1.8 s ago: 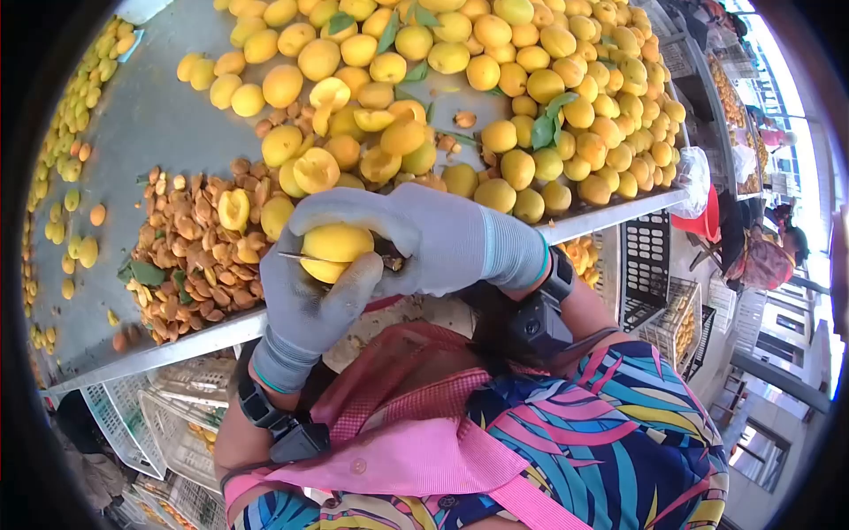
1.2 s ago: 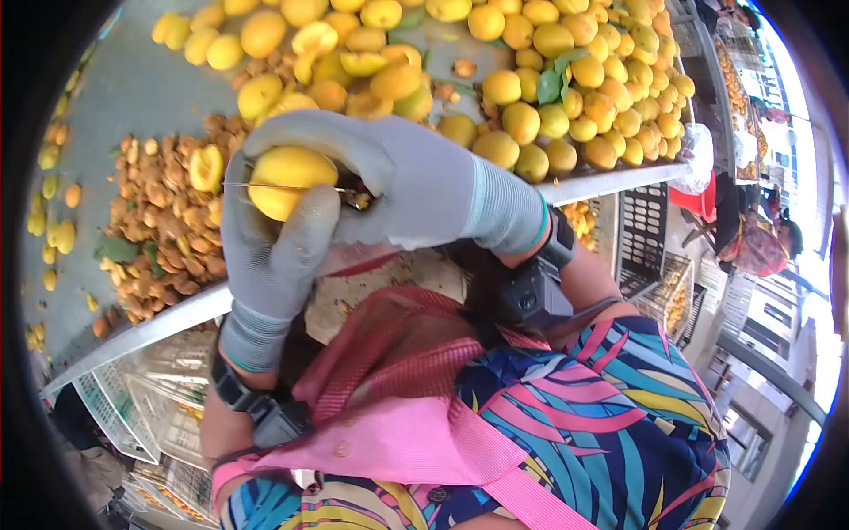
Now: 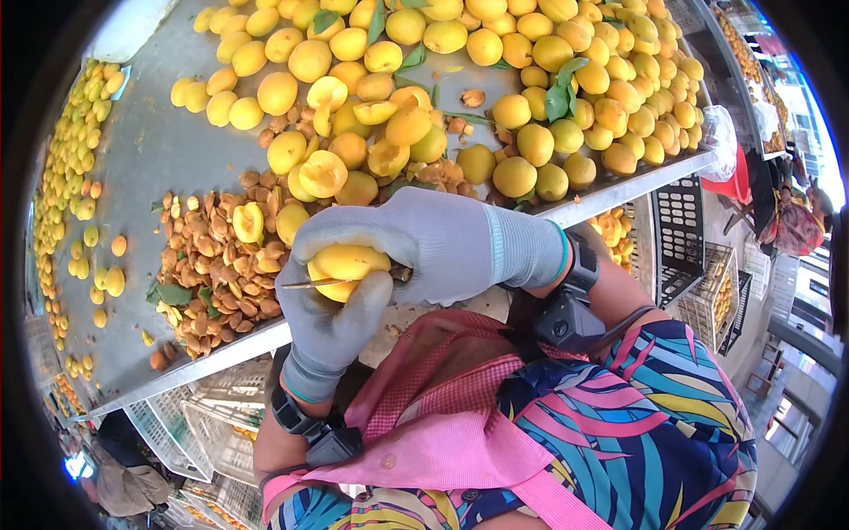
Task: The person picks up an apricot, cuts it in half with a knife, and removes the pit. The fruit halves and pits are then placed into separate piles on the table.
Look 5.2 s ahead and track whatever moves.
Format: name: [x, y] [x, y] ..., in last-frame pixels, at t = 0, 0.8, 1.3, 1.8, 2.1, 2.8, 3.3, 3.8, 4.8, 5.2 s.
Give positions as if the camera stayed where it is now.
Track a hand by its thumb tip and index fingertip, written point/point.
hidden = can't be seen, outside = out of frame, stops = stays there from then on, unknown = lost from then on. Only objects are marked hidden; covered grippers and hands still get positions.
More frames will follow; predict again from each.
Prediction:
curved knife with red handle: [385, 274] [368, 253] [368, 248] [368, 264] [355, 271] [392, 188] [380, 173] [382, 164] [387, 138] [557, 131]
yellow-orange apricot: [346, 270] [316, 232] [321, 225] [315, 246] [313, 256] [272, 223] [327, 210] [320, 194] [349, 219] [361, 230]
left hand: [383, 278]/[373, 239] [276, 244]/[309, 197] [333, 229]/[319, 199] [351, 245]/[316, 215] [330, 260]/[308, 223] [238, 226]/[283, 180] [340, 210]/[307, 156] [283, 200]/[307, 154] [391, 233]/[383, 199] [404, 233]/[381, 187]
right hand: [378, 303]/[313, 253] [351, 302]/[303, 186] [342, 271]/[322, 196] [337, 283]/[296, 210] [335, 293]/[296, 229] [340, 228]/[342, 165] [325, 176]/[341, 140] [337, 172]/[327, 137] [288, 191]/[276, 150] [396, 109]/[370, 68]

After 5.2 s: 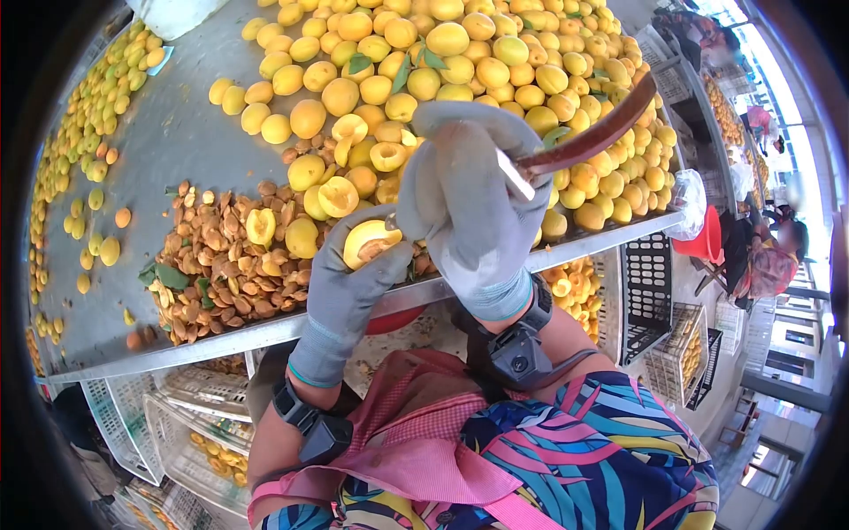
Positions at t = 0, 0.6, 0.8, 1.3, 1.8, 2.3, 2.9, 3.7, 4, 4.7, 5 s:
curved knife with red handle: [528, 170] [489, 200] [457, 169] [474, 133] [381, 168] [394, 174] [491, 102] [348, 203] [354, 201] [389, 159] [496, 109]
yellow-orange apricot: [370, 244] [366, 251] [371, 261] [381, 260] [381, 278] [389, 290] [353, 233] [325, 246] [334, 240] [350, 193] [359, 215]
left hand: [405, 251]/[391, 212] [414, 260]/[390, 228] [418, 267]/[399, 233] [381, 238]/[403, 228] [381, 283]/[375, 245] [399, 259]/[413, 273] [374, 240]/[374, 195] [373, 260]/[336, 203] [352, 233]/[341, 213] [355, 219]/[338, 176] [334, 211]/[363, 195]
right hand: [439, 145]/[426, 117] [395, 203]/[399, 160] [379, 209]/[372, 175] [411, 132]/[384, 159] [331, 203]/[311, 206] [352, 212]/[348, 241] [447, 93]/[420, 125] [333, 233]/[323, 229] [349, 236]/[325, 232] [372, 180]/[359, 194] [470, 104]/[429, 135]

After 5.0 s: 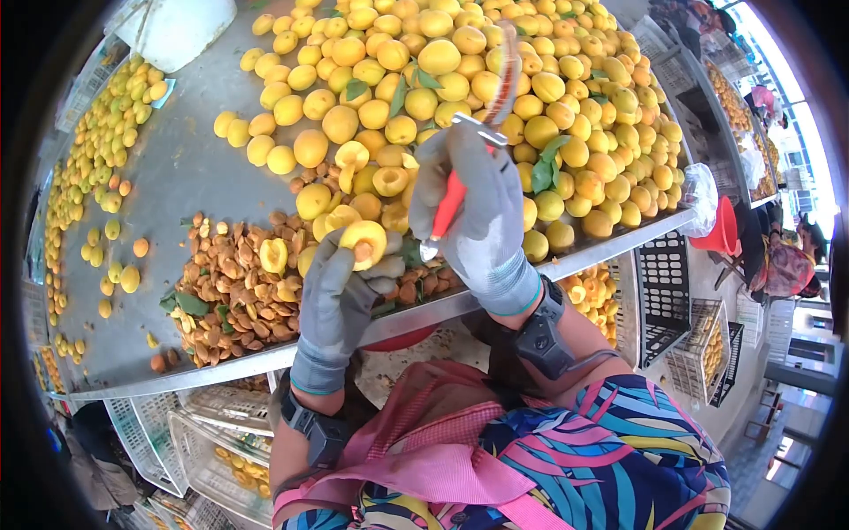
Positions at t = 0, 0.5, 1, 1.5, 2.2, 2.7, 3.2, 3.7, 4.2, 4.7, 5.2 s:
curved knife with red handle: [480, 135] [529, 166] [491, 191] [382, 212] [408, 217] [383, 253] [359, 203] [442, 150] [477, 161] [508, 147] [429, 186]
yellow-orange apricot: [362, 245] [395, 266] [397, 278] [401, 292] [409, 296] [377, 267] [337, 229] [333, 230] [361, 222] [362, 226] hidden
left hand: [336, 244]/[365, 225] [415, 276]/[405, 244] [432, 289]/[414, 253] [437, 302]/[431, 268] [409, 282]/[412, 264] [355, 259]/[390, 256] [329, 237]/[329, 198] [314, 222]/[325, 200] [350, 215]/[349, 187] [325, 217]/[333, 193] [370, 232]/[364, 197]
right hand: [453, 135]/[418, 168] [476, 173]/[440, 176] [432, 215]/[410, 188] [354, 257]/[349, 236] [373, 240]/[366, 245] [352, 320]/[342, 293] [345, 232]/[347, 209] [427, 173]/[423, 173] [463, 186]/[465, 194] [497, 166]/[495, 170] [434, 211]/[443, 182]

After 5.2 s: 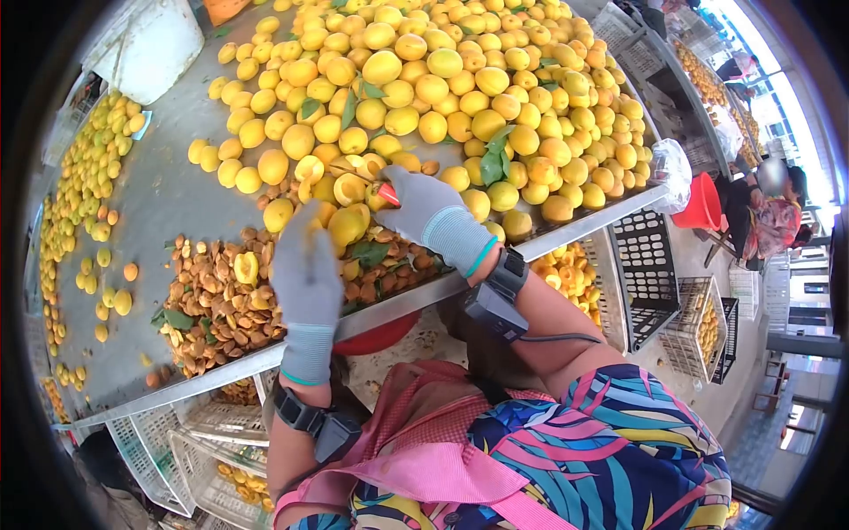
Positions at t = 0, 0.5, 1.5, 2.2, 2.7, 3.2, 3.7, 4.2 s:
curved knife with red handle: [379, 189] [399, 158] [383, 172] [331, 207] [311, 234] [309, 258] [316, 256] [322, 250]
greenish-yellow apricot: [348, 225] [348, 225] [348, 225] [293, 236] [263, 247] [260, 245] [271, 245] [276, 236]
left hand: [322, 237]/[314, 206] [334, 276]/[318, 237] [328, 273]/[307, 237] [300, 252]/[301, 205] [259, 255]/[271, 216] [261, 254]/[264, 215] [285, 253]/[269, 212] [286, 246]/[287, 210]
right hand: [386, 213]/[394, 185] [372, 189]/[384, 173] [355, 197]/[360, 191] [331, 230]/[321, 207] [314, 250]/[311, 217] [312, 281]/[313, 223] [319, 280]/[322, 219] [323, 274]/[323, 208]

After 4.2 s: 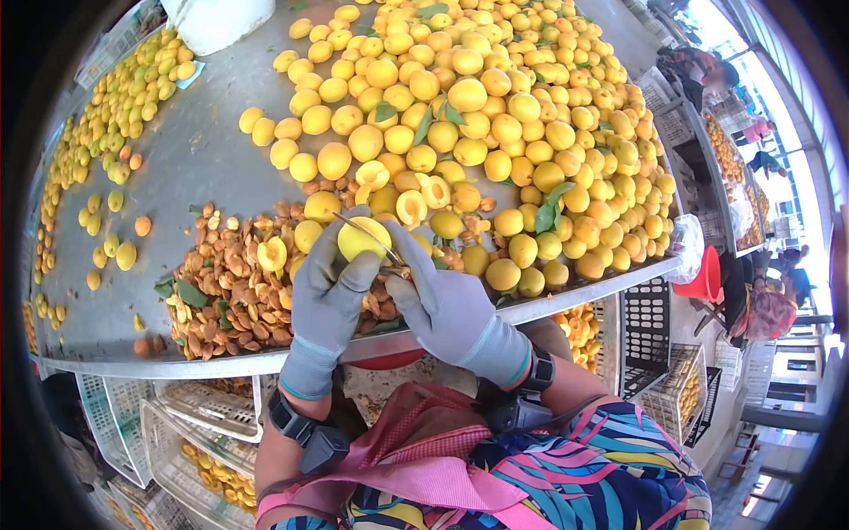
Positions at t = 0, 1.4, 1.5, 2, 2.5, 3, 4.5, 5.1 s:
curved knife with red handle: [395, 265] [404, 268] [403, 266] [393, 263] [391, 274] [392, 282] [402, 304] [405, 282]
greenish-yellow apricot: [363, 241] [372, 248] [371, 249] [364, 242] [358, 254] [357, 260] [374, 294] [382, 264]
left hand: [367, 254]/[362, 214] [375, 261]/[366, 221] [388, 262]/[363, 216] [376, 257]/[351, 215] [375, 263]/[351, 222] [382, 268]/[355, 231] [395, 310]/[391, 279] [402, 279]/[378, 265]
right hand: [393, 289]/[404, 223] [400, 291]/[399, 221] [397, 292]/[396, 224] [387, 290]/[395, 214] [384, 295]/[386, 222] [383, 301]/[382, 231] [385, 331]/[357, 275] [384, 302]/[374, 240]

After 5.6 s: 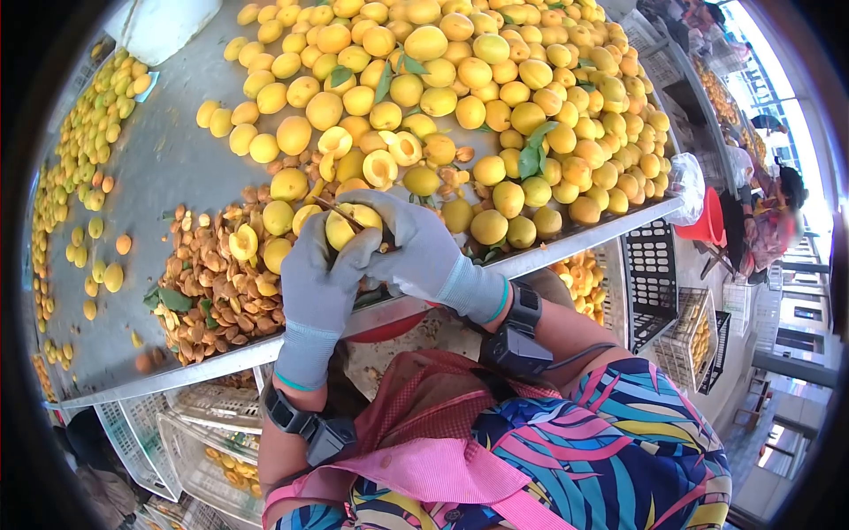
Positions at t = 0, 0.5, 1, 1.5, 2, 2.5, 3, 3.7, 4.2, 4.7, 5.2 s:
curved knife with red handle: [378, 242] [374, 245] [438, 184] [364, 230] [362, 263] [356, 266] [361, 250] [359, 265] [365, 258] [382, 244] [378, 212]
greenish-yellow apricot: [352, 225] [345, 225] [313, 247] [296, 257] [313, 250] [314, 259] [324, 237] [323, 255] [329, 255] [346, 263] [344, 220]
left hand: [374, 235]/[350, 226] [354, 238]/[341, 209] [302, 262]/[309, 205] [250, 271]/[308, 213] [281, 268]/[327, 207] [300, 273]/[323, 218] [320, 242]/[324, 210] [351, 257]/[329, 228] [357, 267]/[336, 234] [367, 274]/[362, 248] [339, 242]/[280, 191]
right hand: [360, 266]/[352, 201] [357, 263]/[343, 196] [422, 150]/[392, 144] [361, 247]/[351, 217] [352, 285]/[348, 195] [351, 294]/[341, 206] [353, 276]/[346, 193] [356, 286]/[336, 215] [362, 282]/[337, 217] [372, 268]/[340, 221] [363, 226]/[344, 209]

